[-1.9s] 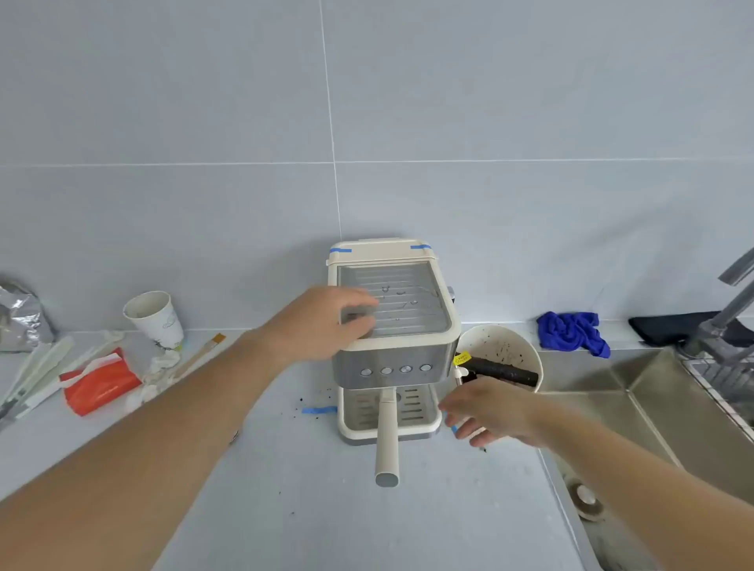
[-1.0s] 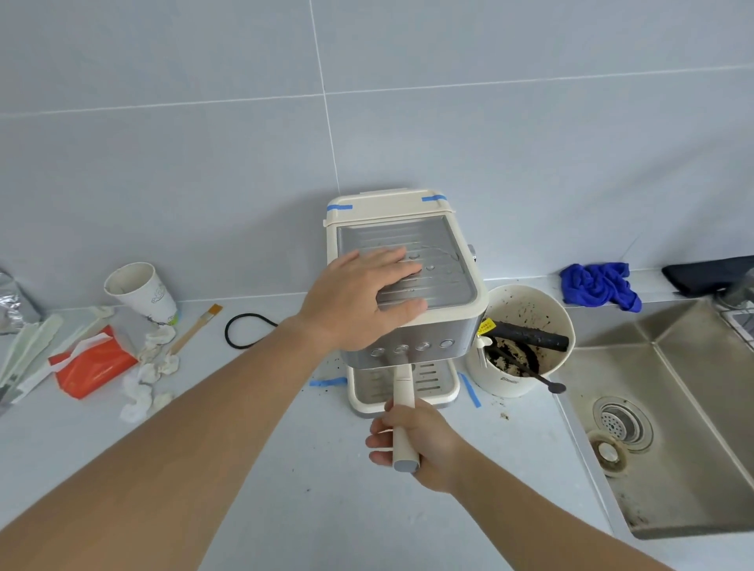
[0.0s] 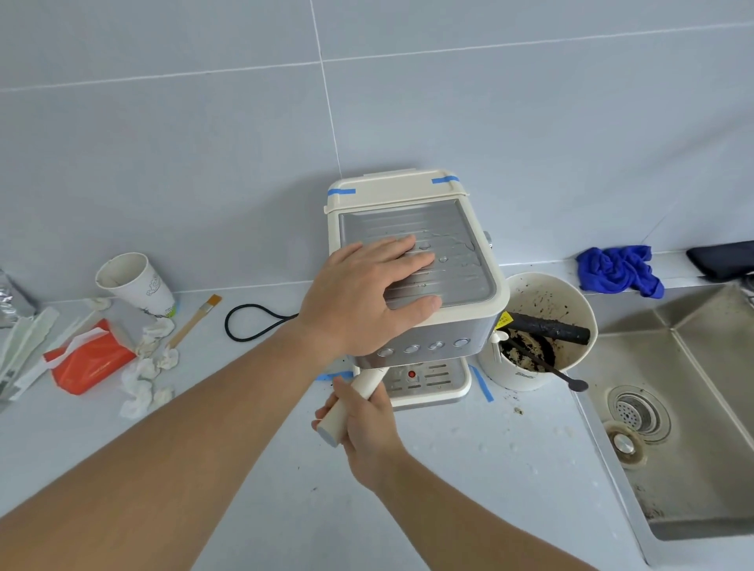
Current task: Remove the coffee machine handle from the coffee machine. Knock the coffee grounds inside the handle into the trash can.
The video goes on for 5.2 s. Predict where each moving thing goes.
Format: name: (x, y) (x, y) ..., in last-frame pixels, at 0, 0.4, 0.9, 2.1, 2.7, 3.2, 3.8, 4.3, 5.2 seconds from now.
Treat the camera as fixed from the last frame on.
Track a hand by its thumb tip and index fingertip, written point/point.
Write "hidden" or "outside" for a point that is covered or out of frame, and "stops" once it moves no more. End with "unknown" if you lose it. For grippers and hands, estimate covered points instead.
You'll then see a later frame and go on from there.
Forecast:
cream-handled portafilter: (364, 386) (354, 381) (357, 378) (465, 469) (592, 457) (647, 373) (632, 338) (611, 322) (598, 324)
left hand: (434, 296)/(433, 249) (434, 296)/(433, 250) (435, 295)/(433, 251) (435, 296)/(430, 249) (472, 274)/(447, 239) (477, 268)/(449, 233) stops
right hand: (332, 384)/(337, 382) (321, 372)/(329, 367) (322, 377)/(338, 368) (462, 547)/(462, 521) (604, 524)/(581, 505) (656, 385)/(612, 382) (629, 368)/(613, 340) (615, 360)/(615, 321) (611, 365)/(606, 330)

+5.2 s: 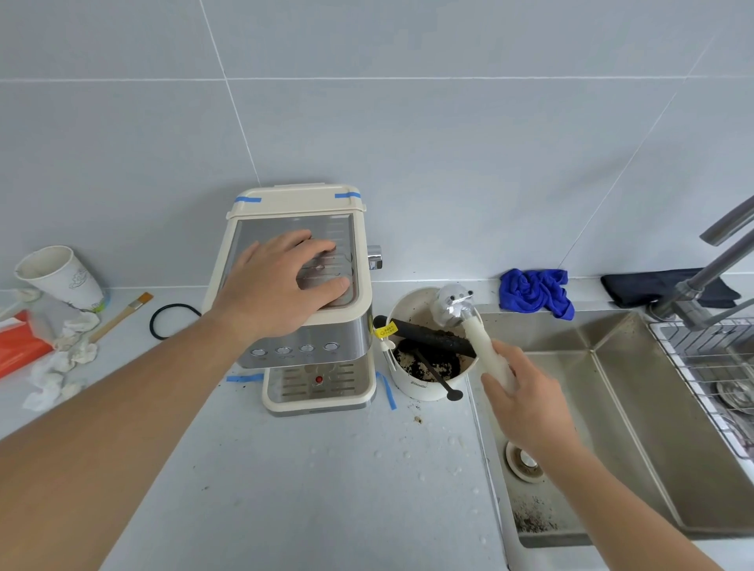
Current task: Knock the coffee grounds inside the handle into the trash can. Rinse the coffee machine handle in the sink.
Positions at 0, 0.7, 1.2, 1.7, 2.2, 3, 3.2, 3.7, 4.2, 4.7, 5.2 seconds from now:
cream-handled portafilter: (478, 338) (467, 349) (469, 344) (494, 346) (497, 355) (572, 346) (602, 346) (650, 365) (647, 369) (651, 358) (645, 358)
left hand: (342, 278)/(333, 244) (341, 278)/(332, 244) (341, 277)/(333, 244) (341, 277)/(331, 243) (340, 275)/(331, 242) (509, 305)/(502, 293) (570, 344)/(566, 335) (655, 351)/(652, 352) (648, 359)/(649, 360) (646, 347)/(658, 343) (642, 348)/(650, 348)
right hand: (486, 377)/(487, 344) (481, 380)/(480, 346) (481, 380)/(481, 348) (485, 375)/(490, 358) (503, 373)/(481, 372) (588, 363)/(547, 360) (624, 365)/(576, 359) (664, 389)/(628, 378) (658, 393)/(639, 377) (713, 357)/(705, 346) outside

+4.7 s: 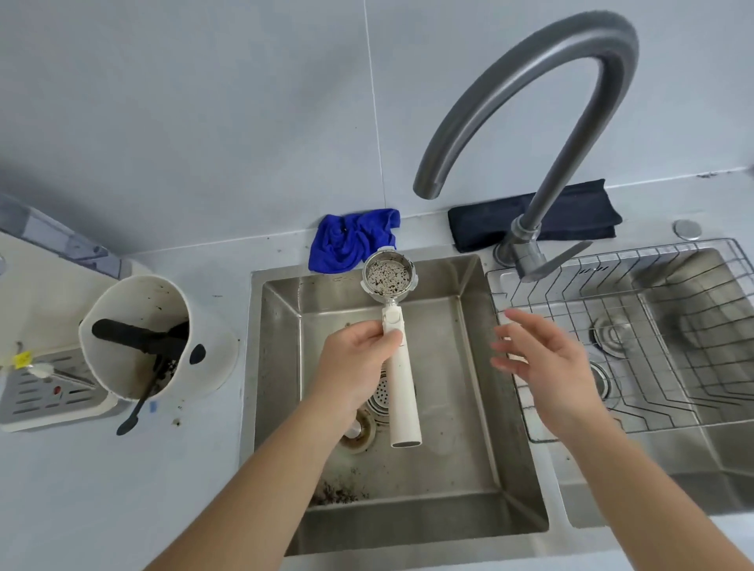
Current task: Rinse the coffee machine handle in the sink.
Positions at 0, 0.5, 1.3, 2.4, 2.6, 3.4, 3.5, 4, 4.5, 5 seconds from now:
cream-handled portafilter: (397, 348) (410, 341) (401, 337) (410, 321) (409, 319) (373, 322) (370, 319) (399, 292) (425, 248) (423, 234)
left hand: (400, 332)/(407, 329) (411, 328)/(421, 327) (404, 325)/(410, 319) (417, 305)/(426, 307) (420, 301)/(426, 304) (382, 312)/(393, 294) (379, 309)/(390, 293) (404, 282)/(410, 266) (428, 236)/(439, 233) (426, 221)/(437, 226)
right hand: (509, 328)/(503, 315) (599, 235)/(579, 247) (585, 249)/(579, 257) stops

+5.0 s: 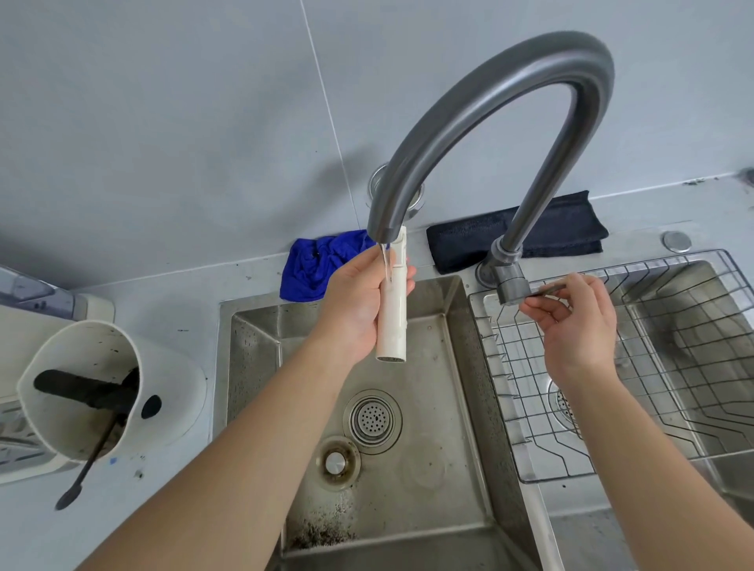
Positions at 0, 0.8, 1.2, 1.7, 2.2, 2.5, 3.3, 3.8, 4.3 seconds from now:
cream-handled portafilter: (395, 266) (380, 342) (361, 346) (338, 334) (334, 329) (343, 322) (356, 316) (334, 328) (343, 349)
left hand: (396, 251)/(408, 257) (383, 328)/(396, 321) (365, 334)/(375, 318) (348, 338)/(359, 308) (338, 337)/(348, 307) (347, 335)/(359, 303) (360, 324)/(371, 295) (339, 339)/(345, 301) (348, 348)/(358, 318)

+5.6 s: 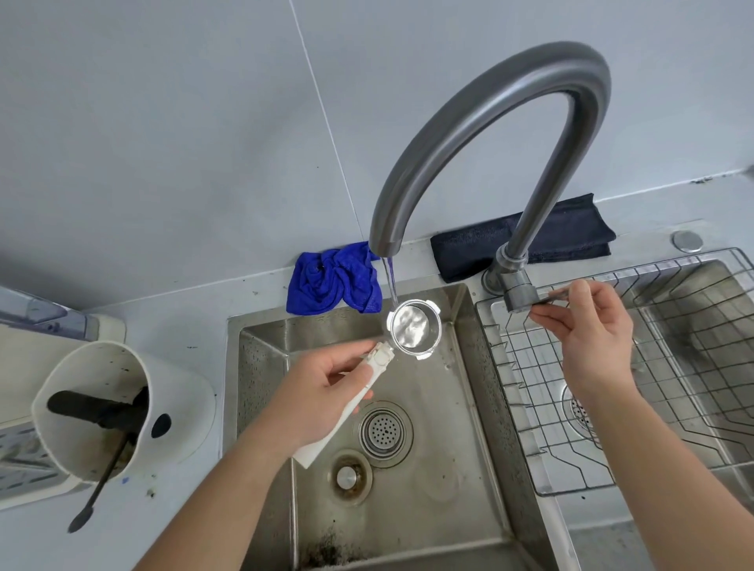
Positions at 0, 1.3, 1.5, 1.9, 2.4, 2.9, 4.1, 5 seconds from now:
cream-handled portafilter: (368, 373) (394, 328) (400, 315) (379, 327) (363, 357) (349, 354) (336, 370) (344, 372)
left hand: (371, 366)/(390, 342) (399, 317)/(404, 297) (404, 300)/(417, 289) (382, 310)/(395, 298) (366, 345)/(386, 331) (352, 352)/(373, 325) (333, 375)/(347, 344) (343, 366)/(348, 341)
right hand: (578, 276)/(567, 292) (578, 277)/(564, 294) (579, 278)/(564, 294) (579, 279)/(563, 293) (578, 278)/(563, 293) (580, 278)/(563, 293) (580, 280)/(567, 293) (567, 264)/(562, 278)

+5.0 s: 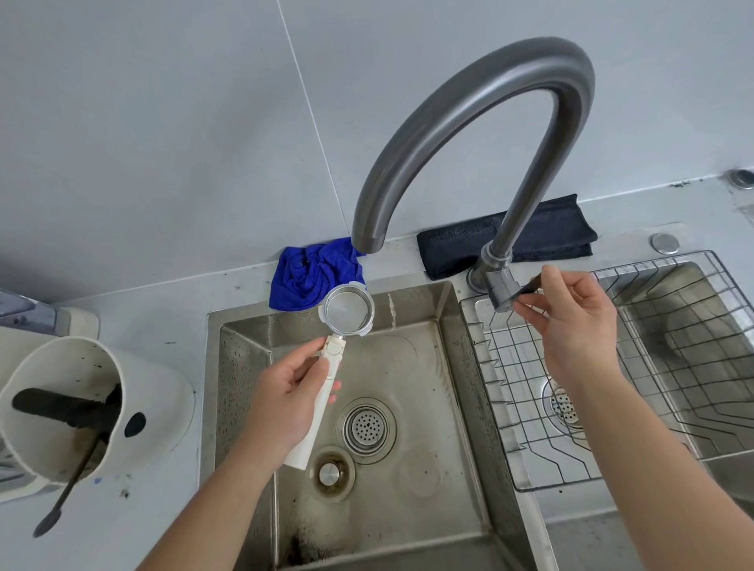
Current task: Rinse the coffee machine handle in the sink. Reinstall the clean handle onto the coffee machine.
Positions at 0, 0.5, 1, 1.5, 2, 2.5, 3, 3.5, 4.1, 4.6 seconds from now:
cream-handled portafilter: (326, 370) (321, 375) (294, 419) (267, 464) (241, 475) (135, 529) outside outside outside outside
left hand: (326, 364)/(331, 339) (321, 368)/(325, 341) (299, 401)/(303, 379) (268, 443)/(272, 421) (240, 448)/(240, 427) (130, 506)/(116, 496) outside/(3, 563) outside outside outside
right hand: (549, 264)/(544, 278) (547, 266)/(542, 278) (545, 288)/(535, 301) (438, 388)/(422, 396) (264, 505)/(260, 498) outside/(151, 553) outside outside outside outside

